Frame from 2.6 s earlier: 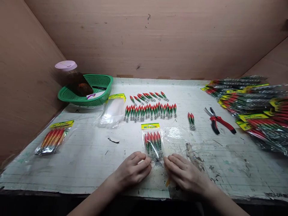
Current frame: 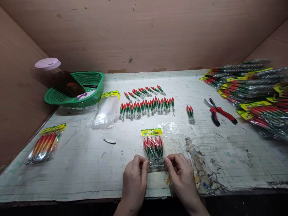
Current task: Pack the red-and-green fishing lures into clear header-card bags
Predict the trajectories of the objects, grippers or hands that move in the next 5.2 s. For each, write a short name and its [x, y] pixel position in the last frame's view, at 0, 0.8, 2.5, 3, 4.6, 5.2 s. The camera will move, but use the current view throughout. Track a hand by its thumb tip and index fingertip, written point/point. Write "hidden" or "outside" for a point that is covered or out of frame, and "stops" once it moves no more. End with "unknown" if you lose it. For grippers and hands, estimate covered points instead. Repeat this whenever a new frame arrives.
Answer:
filled clear lure bag with yellow header: [153, 149] [153, 147] [264, 110] [266, 112] stops
clear bag with yellow header: [107, 109] [107, 109] [108, 108] [101, 108] [134, 123] [130, 124]
pair of red-and-green lures: [190, 114] [190, 114] [190, 114] [190, 114] [152, 150] [149, 148]
left hand: [146, 162]/[146, 168] [147, 154]/[144, 157] [106, 111]/[100, 112] [90, 110]/[90, 112] [141, 125]/[136, 123] [138, 125]/[135, 123]
right hand: [166, 159]/[167, 165] [164, 153]/[166, 157] [231, 119]/[228, 112] [201, 127]/[197, 123] [164, 168]/[156, 168] [157, 170]/[152, 166]

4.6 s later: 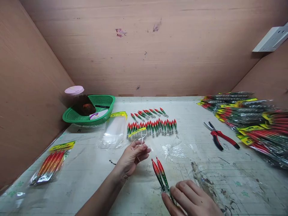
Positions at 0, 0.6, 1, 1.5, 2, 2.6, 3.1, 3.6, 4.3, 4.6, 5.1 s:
clear bag with yellow header: [143, 144] [138, 146] [138, 147] [135, 146] [135, 147] [133, 147] [137, 147] [139, 147] [139, 151] [133, 155] [136, 154]
pair of red-and-green lures: [160, 174] [157, 171] [159, 169] [156, 164] [158, 169] [153, 165] [150, 154] [149, 152] [143, 150] [140, 158] [140, 158]
left hand: [148, 146]/[142, 144] [145, 146]/[142, 144] [147, 147]/[143, 146] [145, 146]/[142, 147] [143, 145]/[142, 146] [144, 146]/[141, 144] [153, 155]/[152, 150] [150, 150]/[153, 148] [143, 151]/[155, 146] [141, 151]/[154, 146] [139, 144]/[148, 142]
right hand: [173, 195]/[165, 196] [166, 197]/[160, 194] [168, 200]/[165, 195] [168, 191]/[163, 192] [171, 195]/[168, 198] [162, 190]/[158, 189] [165, 179]/[154, 172] [167, 170]/[155, 164] [165, 162]/[160, 157] [162, 161]/[158, 158] [155, 173]/[151, 164]

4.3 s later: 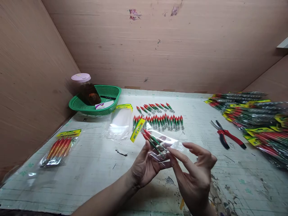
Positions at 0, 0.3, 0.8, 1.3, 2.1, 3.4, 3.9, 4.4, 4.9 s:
clear bag with yellow header: [153, 142] [147, 145] [150, 145] [152, 146] [154, 146] [148, 145] [149, 145] [147, 145] [147, 143]
pair of red-and-green lures: [153, 142] [151, 149] [149, 150] [150, 152] [153, 151] [145, 146] [146, 147] [145, 146] [143, 145]
red-and-green lure: [181, 122] [181, 122] [181, 122] [181, 122] [181, 122] [176, 169] [151, 139] [150, 138] [148, 139]
left hand: [153, 143]/[164, 139] [152, 142]/[163, 139] [147, 137]/[157, 134] [150, 138]/[161, 136] [156, 141]/[167, 143] [148, 135]/[157, 136] [149, 136]/[158, 136] [149, 137]/[155, 133] [148, 136]/[153, 132]
right hand: [175, 155]/[172, 149] [172, 154]/[169, 151] [164, 165]/[161, 156] [167, 166]/[159, 157] [169, 166]/[170, 161] [197, 192]/[198, 182] [173, 152]/[166, 149] [167, 151]/[161, 146] [181, 130]/[179, 127]

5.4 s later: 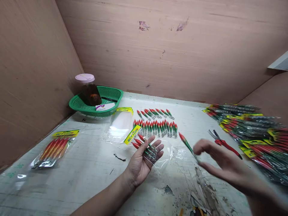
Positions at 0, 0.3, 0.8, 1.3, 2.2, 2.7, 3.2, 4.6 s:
clear bag with yellow header: [147, 149] [148, 151] [149, 152] [149, 152] [152, 154] [149, 153] [152, 154] [151, 152]
pair of red-and-green lures: [144, 150] [145, 152] [145, 152] [146, 152] [149, 158] [147, 158] [149, 158] [152, 158]
red-and-green lure: [148, 145] [150, 146] [149, 146] [150, 147] [153, 155] [150, 154] [152, 154] [152, 150]
red-and-green lure: [189, 148] [173, 165] [155, 145] [154, 145] [157, 149] [154, 150] [156, 148] [153, 145]
left hand: [148, 141]/[153, 138] [151, 143]/[157, 141] [149, 142]/[156, 140] [151, 143]/[156, 140] [155, 148]/[159, 143] [148, 142]/[152, 141] [152, 144]/[157, 141] [158, 149]/[160, 143]
right hand: [198, 161]/[196, 155] [192, 186]/[186, 183] [175, 161]/[167, 157] [183, 138]/[182, 137] [170, 161]/[172, 155] [173, 160]/[179, 151] [172, 165]/[171, 161] [164, 148]/[166, 156]

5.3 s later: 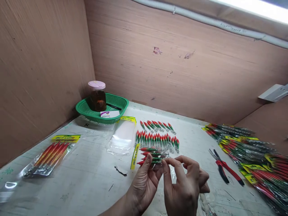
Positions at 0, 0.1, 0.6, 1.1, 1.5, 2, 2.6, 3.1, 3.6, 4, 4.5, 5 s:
clear bag with yellow header: [150, 158] [149, 158] [148, 158] [148, 161] [153, 161] [155, 164] [155, 164] [154, 164] [152, 165] stops
pair of red-and-green lures: [148, 162] [147, 161] [147, 162] [148, 166] [151, 168] [154, 170] [155, 170] [153, 170] [149, 167] stops
red-and-green lure: [152, 155] [151, 154] [150, 155] [152, 160] [156, 161] [159, 164] [158, 162] [157, 163] [154, 162] stops
red-and-green lure: [152, 151] [151, 150] [150, 150] [153, 155] [158, 156] [161, 159] [161, 158] [160, 159] [157, 158] stops
red-and-green lure: [178, 145] [178, 145] [178, 145] [178, 145] [178, 145] [178, 145] [178, 145] [178, 145] [178, 145] [179, 144] [196, 151] [185, 184]
red-and-green lure: [176, 143] [176, 143] [176, 143] [176, 143] [176, 143] [176, 143] [176, 143] [176, 143] [176, 143] [176, 143] [186, 150] [195, 151]
left hand: [151, 154]/[152, 151] [151, 153]/[152, 150] [152, 155]/[152, 148] [156, 159]/[154, 152] [161, 161]/[160, 155] [162, 162]/[161, 158] [163, 163]/[164, 161] [162, 165]/[161, 161] [158, 160]/[157, 156] stops
right hand: [166, 162]/[167, 162] [166, 163]/[167, 163] [167, 167]/[168, 169] [175, 168]/[171, 164] [172, 170]/[171, 168] [177, 177]/[180, 181] [177, 181]/[178, 186] [177, 180]/[177, 182] [181, 153]/[180, 150] [178, 152]/[179, 152] [195, 157]/[196, 158] [196, 208]/[193, 201]

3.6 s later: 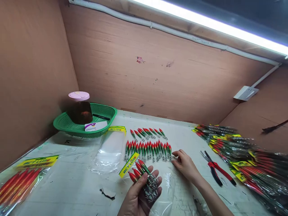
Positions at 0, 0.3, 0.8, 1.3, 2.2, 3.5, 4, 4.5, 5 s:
clear bag with yellow header: [143, 180] [143, 180] [143, 180] [142, 181] [146, 183] [158, 196] [157, 195] [157, 196] [160, 199]
pair of red-and-green lures: [140, 183] [139, 183] [139, 184] [138, 184] [142, 189] hidden hidden hidden [154, 199]
red-and-green lure: [145, 176] [145, 175] [143, 176] [142, 176] [147, 181] hidden hidden hidden [160, 199]
red-and-green lure: [148, 171] [147, 171] [146, 173] [145, 172] [151, 178] hidden hidden hidden [164, 199]
red-and-green lure: [170, 151] [170, 151] [187, 156] [176, 200] [160, 174] hidden hidden hidden [174, 200]
red-and-green lure: [168, 150] [168, 150] [178, 156] [187, 155] stops
left hand: [148, 173]/[148, 168] [150, 174]/[148, 169] [149, 173]/[147, 168] [147, 174]/[148, 170] [153, 180]/[154, 176] outside/[162, 196] outside/[160, 196] outside/[161, 195] outside
right hand: [173, 159]/[172, 157] [170, 159]/[171, 158] [187, 162]/[188, 163] outside [174, 192]/[177, 198] outside outside outside/[157, 214] outside

